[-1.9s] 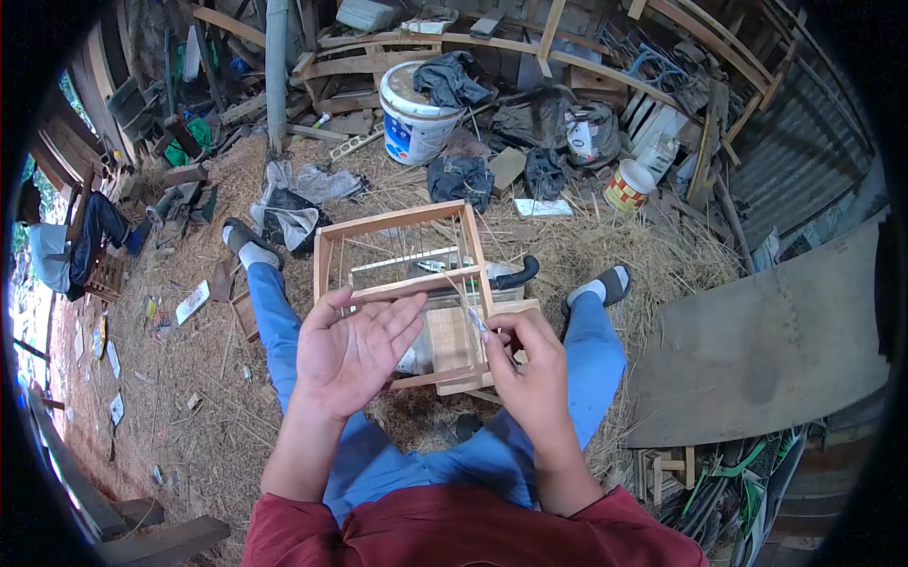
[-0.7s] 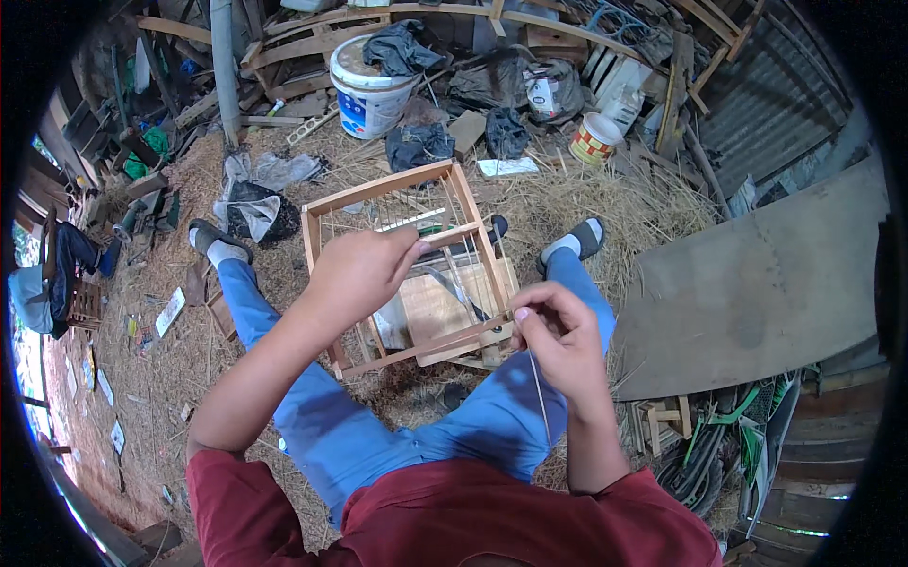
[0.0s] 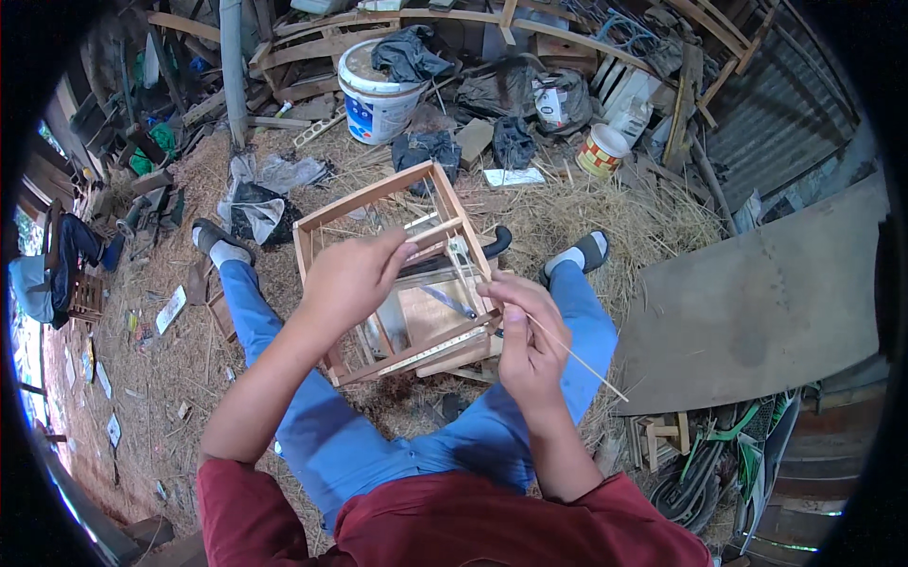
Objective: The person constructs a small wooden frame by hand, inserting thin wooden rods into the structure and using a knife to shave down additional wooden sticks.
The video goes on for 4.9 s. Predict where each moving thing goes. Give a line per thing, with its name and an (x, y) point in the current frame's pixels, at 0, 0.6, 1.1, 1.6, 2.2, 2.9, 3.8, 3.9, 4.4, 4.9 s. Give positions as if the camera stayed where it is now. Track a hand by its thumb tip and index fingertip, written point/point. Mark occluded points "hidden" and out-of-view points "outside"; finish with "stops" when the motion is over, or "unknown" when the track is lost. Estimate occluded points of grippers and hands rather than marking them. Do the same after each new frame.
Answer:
wooden cage frame: (400, 276) (384, 302) (395, 310) (400, 312) (404, 311) stops
thin wooden rod: (562, 347) (533, 311) (531, 287) (530, 299) (521, 310) (511, 330) (490, 325) (490, 323) (478, 310) (477, 307)
left hand: (409, 248)/(390, 254) (366, 210)/(357, 238) (386, 220)/(376, 250) (394, 224)/(382, 254) (404, 231)/(392, 257) (402, 236)/(397, 260) (412, 244)/(397, 269) (414, 245)/(396, 269) (415, 254)/(403, 271) (406, 252)/(399, 271)
right hand: (514, 302)/(494, 289) (456, 259)/(445, 228) (463, 259)/(459, 238) (466, 262)/(462, 241) (476, 280)/(471, 252) (494, 374)/(494, 305) (486, 364)/(499, 361) (484, 361)/(498, 358) (475, 344)/(481, 337) (472, 337)/(483, 322)

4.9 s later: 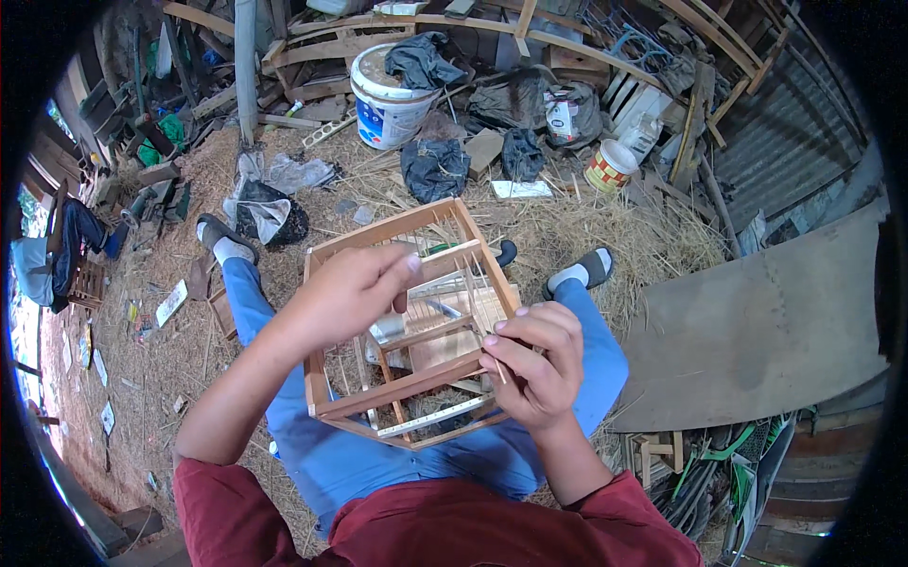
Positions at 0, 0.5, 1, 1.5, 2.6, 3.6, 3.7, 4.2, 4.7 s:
wooden cage frame: (414, 326) (395, 328) (386, 331) (375, 335) (375, 328) (385, 331) (394, 332) (434, 331) (437, 347)
thin wooden rod: (482, 326) (454, 336) (433, 339) (405, 343) (384, 346) (425, 309) (445, 301) (509, 304) (500, 339)
left hand: (413, 265)/(404, 283) (393, 224)/(392, 208) (392, 233)/(392, 222) (378, 247)/(378, 239) (367, 250)/(373, 242) (381, 239)/(376, 236) (388, 241)/(386, 235) (445, 304)/(445, 272) (459, 331)/(462, 311)
right hand: (475, 354)/(487, 342) (447, 375)/(462, 363) (430, 398)/(441, 385) (413, 416)/(419, 404) (383, 456)/(380, 431) (444, 393)/(449, 384) (479, 371)/(484, 368) (551, 350)/(566, 349) (541, 381)/(556, 384)

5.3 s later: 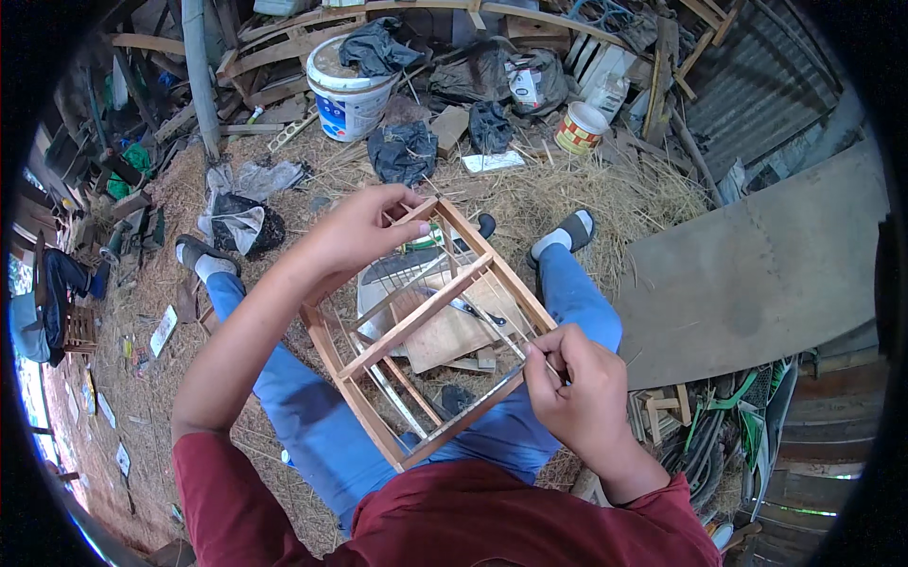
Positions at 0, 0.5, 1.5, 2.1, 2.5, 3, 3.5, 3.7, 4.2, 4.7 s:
wooden cage frame: (426, 330) (441, 345) (462, 375) (466, 374) (461, 373) (458, 372) (462, 367) (468, 361) stops
thin wooden rod: (485, 315) (487, 312) (496, 348) (496, 347) (488, 341) (478, 341) (484, 340) (488, 335) stops
left hand: (426, 232)/(427, 214) (428, 256)/(406, 232) (431, 290)/(405, 287) (432, 290)/(403, 294) (427, 291)/(413, 272) (425, 288)/(412, 284) (434, 288)/(430, 290) (437, 285)/(436, 291) (442, 279)/(442, 281) (438, 278)/(442, 276)
right hand: (531, 352)/(546, 354) (543, 369)/(553, 374) (538, 401)/(547, 400) (542, 396)/(553, 395) (536, 387)/(540, 384) (526, 391)/(533, 383) (533, 386)/(539, 381) (535, 383)/(542, 376) stops

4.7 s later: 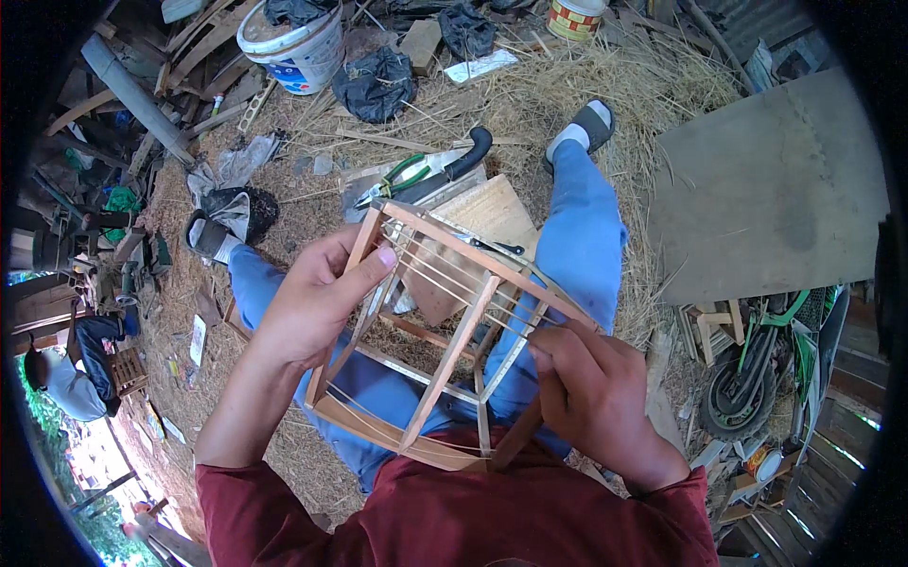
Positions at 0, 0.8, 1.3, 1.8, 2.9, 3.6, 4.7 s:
left hand: (390, 250)/(405, 238) (397, 259)/(409, 248) (393, 262)/(394, 260) (390, 264)/(386, 268) (383, 265)/(395, 248) (390, 272)/(395, 250) (395, 279)/(395, 261)

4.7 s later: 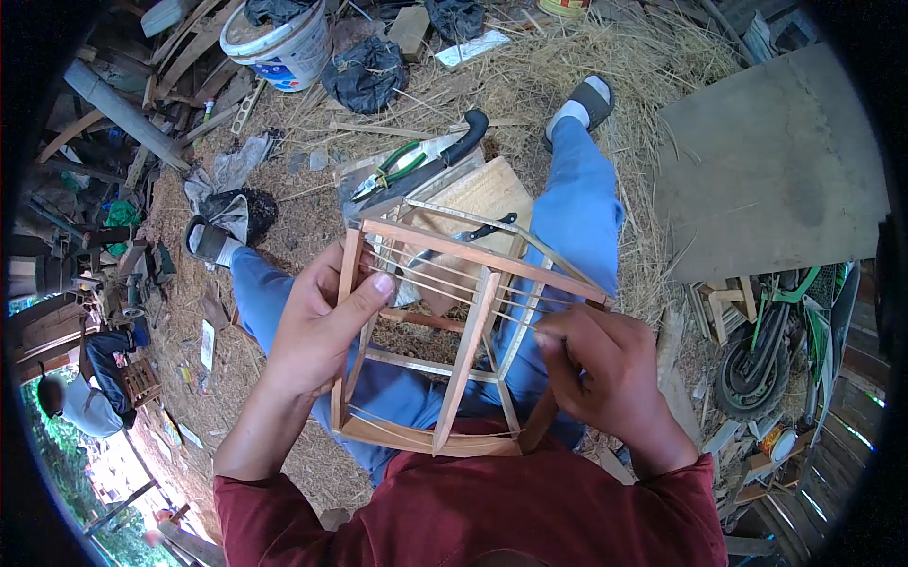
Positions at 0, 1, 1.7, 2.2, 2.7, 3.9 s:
wooden cage frame: (458, 333) (455, 330) (454, 337) (460, 339) (463, 364) (428, 365)
thin wooden rod: (464, 302) (461, 295) (468, 297) (478, 292) (494, 306) (508, 314)
left hand: (388, 276)/(388, 256) (387, 263)/(392, 268) (385, 266)/(376, 260) (367, 265)/(302, 205) (450, 380)/(455, 324) (450, 374)/(482, 344)
right hand: (552, 338)/(550, 335) (554, 336)/(551, 324) (563, 336)/(567, 324) (586, 332)/(595, 320) (586, 331)/(595, 326) (554, 327)/(559, 329)

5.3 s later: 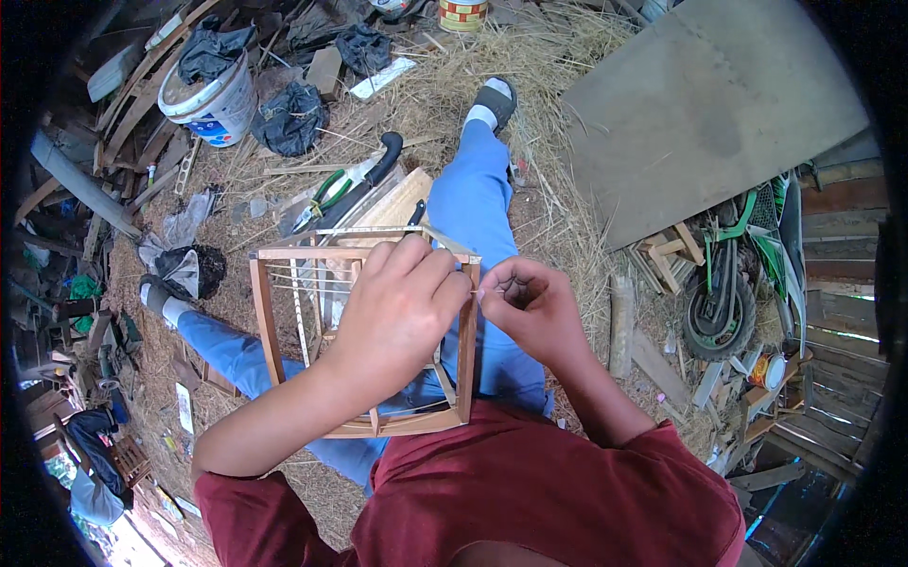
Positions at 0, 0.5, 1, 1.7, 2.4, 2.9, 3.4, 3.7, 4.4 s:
thin wooden rod: (471, 292) (472, 294) (473, 295) (469, 296) (472, 291) (468, 288) (469, 292) (468, 289) (310, 292)
left hand: (454, 306)/(457, 287) (451, 310)/(453, 296) (450, 314)/(457, 294) (451, 314)/(456, 295) (454, 302)/(459, 288) (450, 301)/(452, 287) (451, 301)/(456, 289) (454, 299)/(457, 287) (453, 303)/(471, 274)
right hand: (479, 296)/(482, 294) (480, 303)/(485, 298) (477, 304)/(487, 304) (472, 305)/(484, 306) (488, 300)/(486, 294) (484, 292)/(485, 284) (491, 303)/(488, 293) (474, 310)/(477, 297) (520, 254)/(523, 222)

